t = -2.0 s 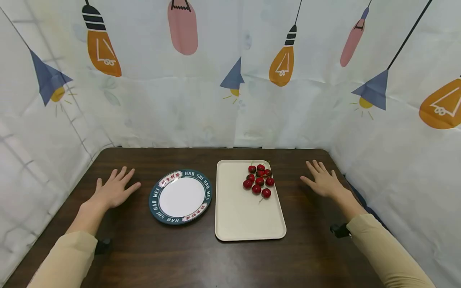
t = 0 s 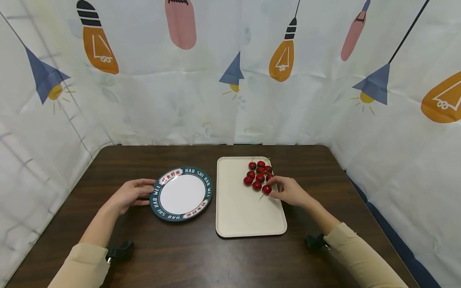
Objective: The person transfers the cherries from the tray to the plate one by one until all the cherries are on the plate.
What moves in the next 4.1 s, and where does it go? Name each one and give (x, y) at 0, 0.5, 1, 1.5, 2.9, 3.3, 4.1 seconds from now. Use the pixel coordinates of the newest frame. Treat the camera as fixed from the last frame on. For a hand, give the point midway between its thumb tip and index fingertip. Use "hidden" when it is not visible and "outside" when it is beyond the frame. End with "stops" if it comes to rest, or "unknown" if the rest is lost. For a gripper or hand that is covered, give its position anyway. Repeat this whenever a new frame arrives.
red cherry: (267, 190) (267, 188) (267, 187) (263, 181) (223, 181) (212, 185) (197, 190)
right hand: (262, 192) (261, 191) (261, 189) (257, 183) (216, 184) (204, 187) (189, 188)

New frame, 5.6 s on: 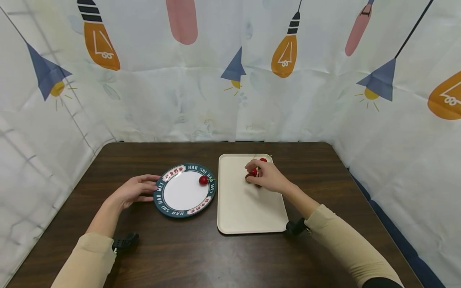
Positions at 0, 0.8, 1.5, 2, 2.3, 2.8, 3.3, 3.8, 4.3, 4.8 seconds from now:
red cherry: (272, 175) (272, 175) (271, 175) (271, 174) (269, 175) (269, 175) (271, 173) (273, 171) (270, 168) (264, 167)
right hand: (240, 175) (263, 173) (269, 174) (266, 176) (263, 177) (262, 177) (265, 175) (267, 172) (263, 170) (257, 167)

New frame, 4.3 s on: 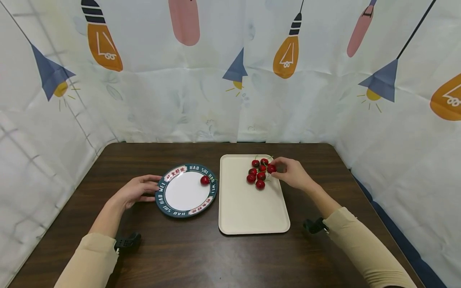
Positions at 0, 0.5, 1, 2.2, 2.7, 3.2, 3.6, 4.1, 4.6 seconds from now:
red cherry: (272, 169) (265, 167) (257, 167) (237, 173) (227, 178) (216, 183) (209, 186) (200, 191) (195, 197)
right hand: (265, 171) (258, 168) (251, 169) (230, 176) (219, 181) (207, 185) (200, 189) (191, 194) (185, 196)

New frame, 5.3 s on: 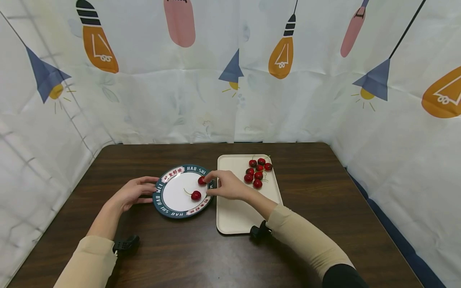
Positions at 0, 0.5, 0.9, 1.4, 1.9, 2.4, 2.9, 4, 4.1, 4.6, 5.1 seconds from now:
red cherry: (268, 166) (268, 166) (268, 166) (268, 166) (268, 166) (268, 166) (268, 166) (268, 165) (267, 164) (263, 162) (253, 162)
right hand: (197, 189) (215, 184) (228, 181) (242, 175) (252, 168) (259, 164) (261, 165) (261, 165) (261, 165) (256, 163) (246, 163)

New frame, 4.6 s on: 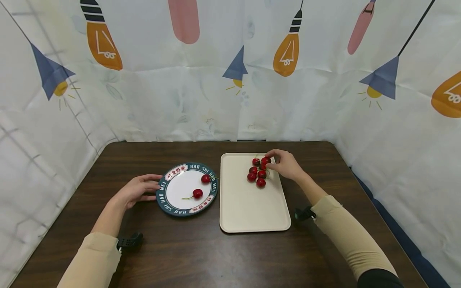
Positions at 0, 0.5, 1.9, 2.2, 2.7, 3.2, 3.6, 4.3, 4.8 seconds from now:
red cherry: (267, 161) (256, 161) (226, 171) (221, 174) (213, 179) (201, 192) stops
right hand: (259, 161) (250, 162) (217, 174) (212, 177) (204, 181) (205, 181) (211, 179) (229, 178) (247, 177)

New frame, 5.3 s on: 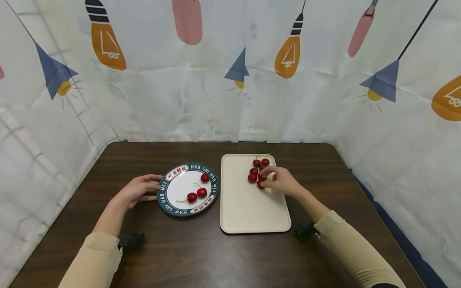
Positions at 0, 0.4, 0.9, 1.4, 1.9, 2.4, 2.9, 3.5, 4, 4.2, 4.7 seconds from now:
red cherry: (261, 184) (260, 183) (261, 183) (259, 178) (245, 175) (230, 177) (213, 184) (203, 191) stops
right hand: (255, 182) (254, 185) (253, 186) (250, 181) (237, 178) (221, 180) (204, 188) (193, 196) (189, 198) (193, 194) (222, 181)

